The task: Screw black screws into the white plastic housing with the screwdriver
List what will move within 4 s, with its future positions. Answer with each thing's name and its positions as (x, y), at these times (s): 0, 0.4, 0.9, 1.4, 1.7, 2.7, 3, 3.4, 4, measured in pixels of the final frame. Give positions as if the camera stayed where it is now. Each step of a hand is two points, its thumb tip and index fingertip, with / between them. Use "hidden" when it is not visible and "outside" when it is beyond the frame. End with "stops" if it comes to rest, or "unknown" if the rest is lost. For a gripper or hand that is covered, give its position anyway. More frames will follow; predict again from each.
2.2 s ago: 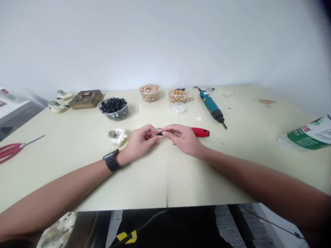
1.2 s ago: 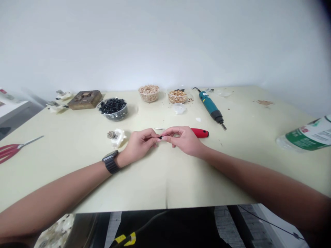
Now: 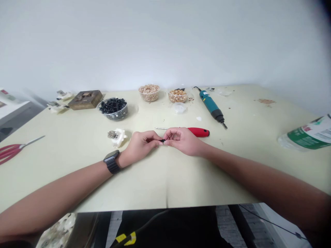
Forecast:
left hand: (162, 143)/(161, 143) (163, 144)/(159, 144) (162, 144)/(159, 145) (163, 136)/(161, 138) (166, 137)/(163, 144) (167, 142)/(163, 146) stops
right hand: (163, 144)/(165, 142) (165, 144)/(166, 143) (166, 143)/(166, 143) (166, 142)/(167, 141) (168, 142)/(168, 141) (164, 144)/(166, 142) (162, 141)/(165, 140) (166, 138)/(168, 139) (167, 143)/(172, 147)

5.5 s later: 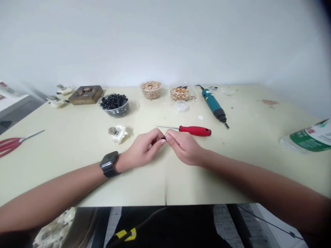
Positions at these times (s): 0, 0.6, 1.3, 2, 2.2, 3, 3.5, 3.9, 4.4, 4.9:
red-handled screwdriver: (186, 130) (186, 130) (186, 130) (186, 129) (185, 128) (186, 113) (185, 116) stops
small black screw: (164, 138) (163, 137) (165, 139) (157, 127) (154, 123) (151, 120) stops
left hand: (165, 141)/(159, 145) (164, 140)/(158, 144) (163, 142)/(161, 143) (160, 129)/(157, 135) (157, 124)/(153, 130) (151, 119)/(149, 125) (151, 120)/(149, 125) (151, 119)/(149, 125) (152, 120)/(150, 125) (153, 121)/(151, 125)
right hand: (166, 136)/(173, 145) (168, 135)/(171, 141) (164, 133)/(173, 144) (180, 130)/(187, 129) (183, 128)/(187, 129) (186, 114)/(184, 112) (185, 118)/(182, 116) (186, 119)/(186, 116) (187, 120)/(185, 117) (188, 121)/(186, 119)

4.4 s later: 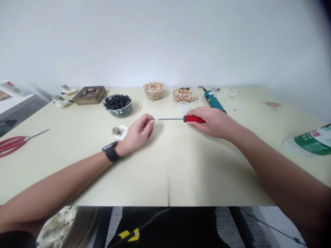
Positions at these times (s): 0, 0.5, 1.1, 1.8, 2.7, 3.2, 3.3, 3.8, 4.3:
red-handled screwdriver: (189, 119) (189, 119) (190, 119) (192, 121) (195, 129) (191, 118) (188, 119) (179, 124) (176, 126)
small black screw: (154, 120) (154, 120) (155, 121) (156, 123) (158, 125) (158, 124) (159, 125) (165, 130) (165, 130)
left hand: (155, 121)/(153, 126) (156, 122)/(153, 126) (157, 123)/(154, 127) (158, 125)/(155, 129) (160, 126)/(157, 130) (162, 124)/(157, 130) (163, 125)/(158, 131) (169, 131)/(165, 136) (170, 133)/(166, 137)
right hand: (190, 122)/(187, 118) (191, 122)/(189, 120) (192, 123)/(190, 121) (193, 126)/(191, 123) (192, 132)/(195, 135) (180, 125)/(187, 128) (177, 125)/(185, 130) (166, 131)/(168, 128) (165, 135)/(167, 130)

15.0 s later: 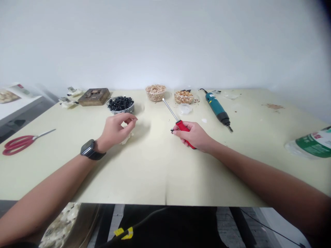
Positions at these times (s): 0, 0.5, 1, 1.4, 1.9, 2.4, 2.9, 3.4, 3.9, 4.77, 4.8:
small black screw: (172, 131) (172, 131) (172, 131) (172, 131) (172, 132) (172, 131) (172, 132) (172, 131) (172, 131) (167, 136) (167, 136)
white plastic housing with metal core: (126, 140) (126, 140) (126, 140) (126, 135) (142, 125) (147, 123) (146, 122) (147, 121) (151, 124) (156, 135) (157, 135)
left hand: (135, 121)/(136, 122) (135, 121)/(136, 122) (129, 118)/(119, 119) (130, 130)/(124, 128) (147, 131)/(143, 119) (148, 130)/(145, 118) (142, 129)/(143, 117) (148, 128)/(145, 116) (152, 132)/(152, 119) (159, 144)/(160, 128) (159, 144)/(160, 128)
right hand: (173, 132)/(175, 131) (173, 132)/(175, 132) (173, 132)/(175, 132) (173, 132)/(174, 131) (173, 132)/(174, 131) (173, 132)/(174, 131) (173, 132)/(174, 132) (172, 132)/(174, 132) (172, 133)/(173, 132) (168, 137)/(168, 134) (168, 137)/(168, 134)

